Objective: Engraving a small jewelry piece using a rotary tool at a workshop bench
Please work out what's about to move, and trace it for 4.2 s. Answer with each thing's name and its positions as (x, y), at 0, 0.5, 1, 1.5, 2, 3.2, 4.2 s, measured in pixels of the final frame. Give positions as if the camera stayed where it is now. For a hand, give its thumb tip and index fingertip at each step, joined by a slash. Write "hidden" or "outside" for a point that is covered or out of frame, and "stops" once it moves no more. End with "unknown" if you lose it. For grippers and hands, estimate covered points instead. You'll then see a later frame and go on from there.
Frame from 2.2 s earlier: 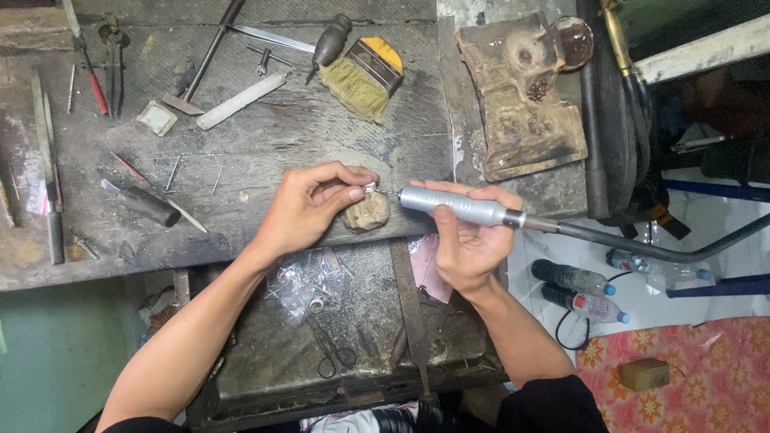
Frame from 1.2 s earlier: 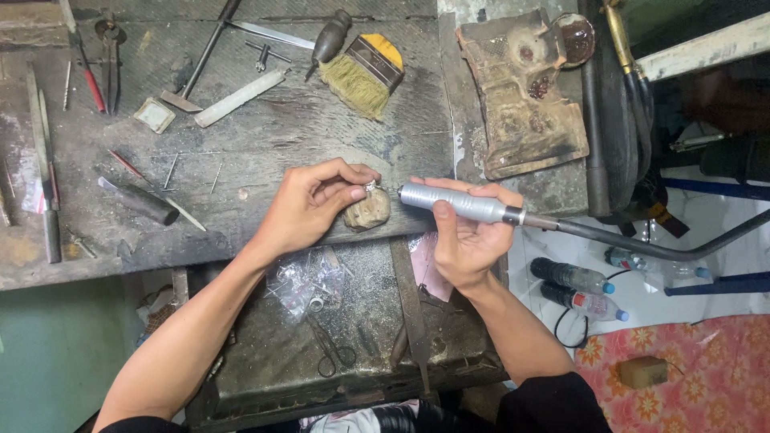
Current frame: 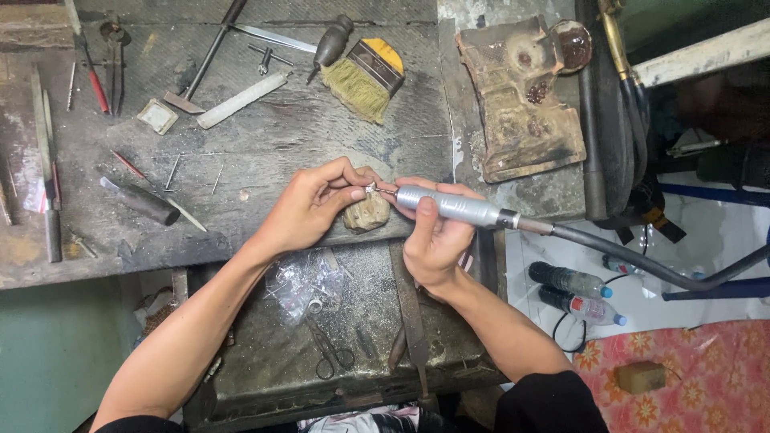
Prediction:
silver rotary tool handpiece: (455, 207) (454, 207) (454, 204) (440, 210) (438, 209) (451, 208) (450, 207)
right hand: (427, 197)/(433, 187) (427, 196)/(431, 186) (431, 195)/(438, 186) (409, 200)/(421, 189) (401, 198)/(416, 186) (426, 198)/(431, 190) (427, 199)/(433, 189)

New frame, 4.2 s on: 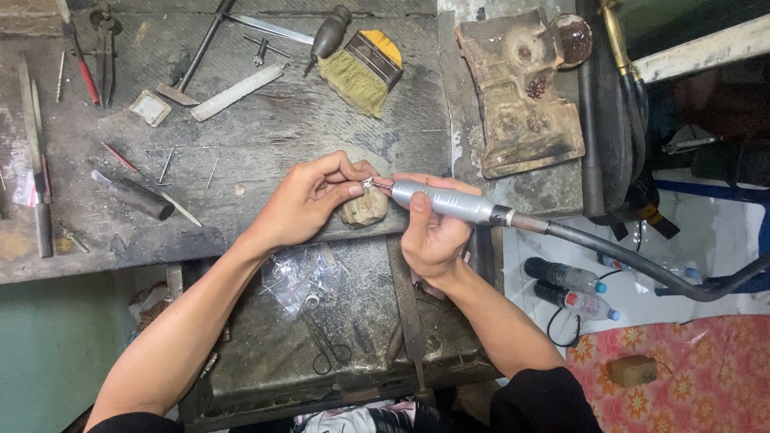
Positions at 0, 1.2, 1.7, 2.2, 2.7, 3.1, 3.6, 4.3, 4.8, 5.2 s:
silver rotary tool handpiece: (449, 202) (449, 202) (446, 198) (446, 197) (446, 195) (445, 196) (446, 200) (450, 207) (478, 194) (460, 201)
right hand: (426, 194)/(432, 184) (424, 191)/(428, 182) (408, 191)/(410, 178) (406, 189)/(409, 175) (405, 189)/(405, 175) (401, 188)/(402, 176) (396, 187)/(400, 178) (400, 190)/(405, 177) (457, 194)/(491, 175) (434, 196)/(461, 193)

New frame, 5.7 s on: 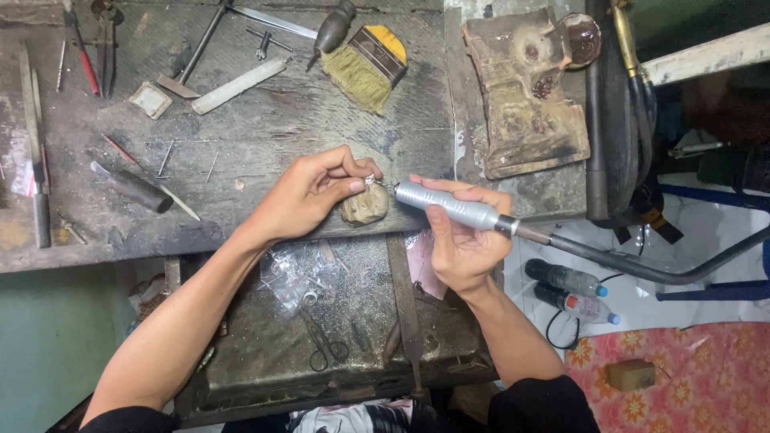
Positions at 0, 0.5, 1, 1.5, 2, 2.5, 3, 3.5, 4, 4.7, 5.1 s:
silver rotary tool handpiece: (452, 208) (449, 205) (449, 197) (447, 196) (491, 195) (474, 195) (463, 196) (456, 199) (450, 196) stops
right hand: (425, 201)/(453, 198) (411, 199)/(440, 190) (408, 193)/(437, 183) (401, 190)/(428, 180) (465, 186)/(503, 178) (459, 192)/(489, 180) (440, 191)/(471, 186) (424, 193)/(451, 185) (411, 192)/(437, 182) stops

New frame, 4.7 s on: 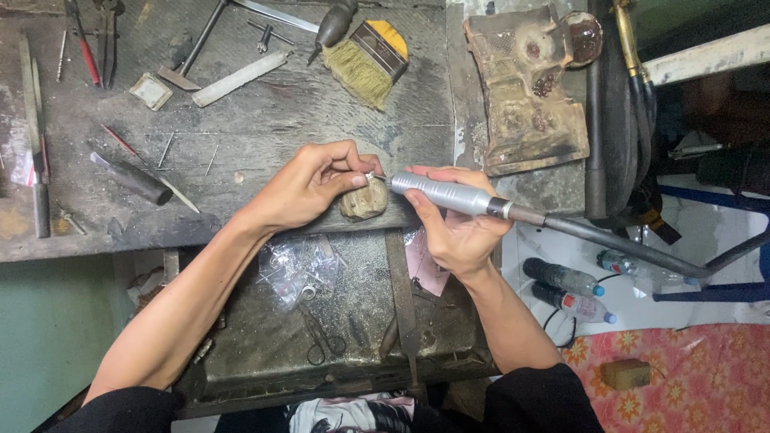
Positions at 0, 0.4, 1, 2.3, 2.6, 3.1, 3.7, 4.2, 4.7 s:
silver rotary tool handpiece: (448, 195) (448, 190) (449, 189) (478, 191) (478, 191) (479, 188) (468, 194) (463, 196) (463, 200)
small silver ring: (369, 176) (369, 176) (370, 175) (367, 172) (348, 167) (330, 168) stops
white wax stick: (239, 78) (239, 78) (239, 78) (239, 78) (239, 78) (239, 78) (239, 78) (343, 129) (369, 162)
left hand: (366, 178)/(369, 179) (366, 178)/(369, 178) (366, 178)/(368, 179) (361, 182)/(368, 171) (349, 181)/(350, 164) (338, 274)/(369, 257) (281, 147)/(268, 127) (326, 163)/(323, 146) (354, 196)/(356, 179)
right hand: (403, 188)/(430, 178) (406, 186)/(431, 177) (404, 186)/(430, 177) (445, 179)/(485, 176) (446, 179)/(488, 175) (448, 180)/(489, 176) (435, 180)/(475, 177) (431, 188)/(471, 182) (434, 195)/(471, 187)

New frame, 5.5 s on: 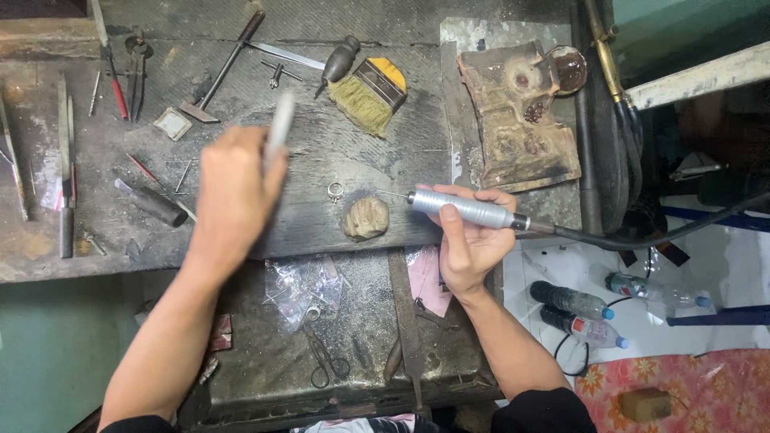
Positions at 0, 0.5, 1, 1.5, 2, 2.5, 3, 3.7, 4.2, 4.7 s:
silver rotary tool handpiece: (467, 209) (477, 201) (473, 205) (462, 215) (454, 221) (449, 223) (441, 225) stops
small silver ring: (336, 190) (343, 193) (363, 200) (370, 199) stops
white wax stick: (278, 130) (226, 117) stops
left hand: (285, 155)/(273, 142) (348, 201)/(356, 197) (367, 211)/(376, 190) (365, 204)/(372, 196) (366, 203)/(367, 202) stops
right hand: (442, 203)/(476, 196) (475, 198)/(498, 182) (461, 202)/(486, 192) (442, 213)/(472, 208) (430, 217)/(459, 213) (423, 218)/(453, 216) (406, 223)/(429, 207) (398, 219)/(419, 205) stops

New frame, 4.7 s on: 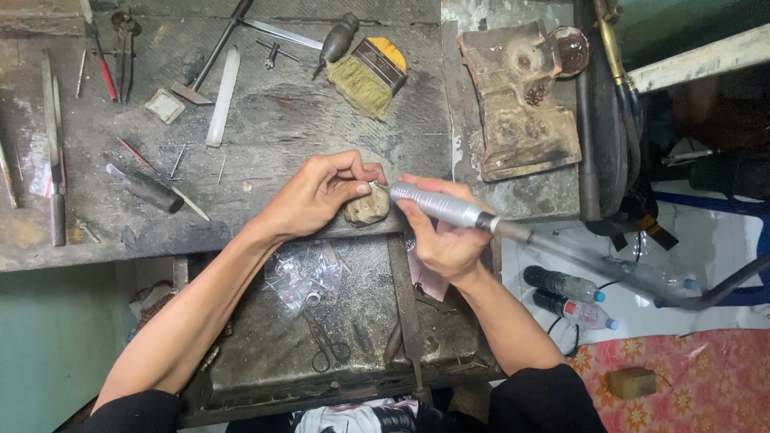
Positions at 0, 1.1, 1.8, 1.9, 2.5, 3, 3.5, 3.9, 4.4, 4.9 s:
silver rotary tool handpiece: (442, 206) (462, 209) (461, 203) (458, 206) (453, 209) (444, 207) (445, 203) (446, 201) (447, 203) (486, 198)
right hand: (398, 197)/(420, 183) (409, 195)/(435, 187) (427, 197)/(456, 192) (424, 200)/(453, 194) (415, 204)/(445, 197) (404, 203)/(429, 190) (398, 201)/(421, 186) (397, 198)/(419, 184) (395, 197)/(420, 186) (448, 191)/(475, 181)

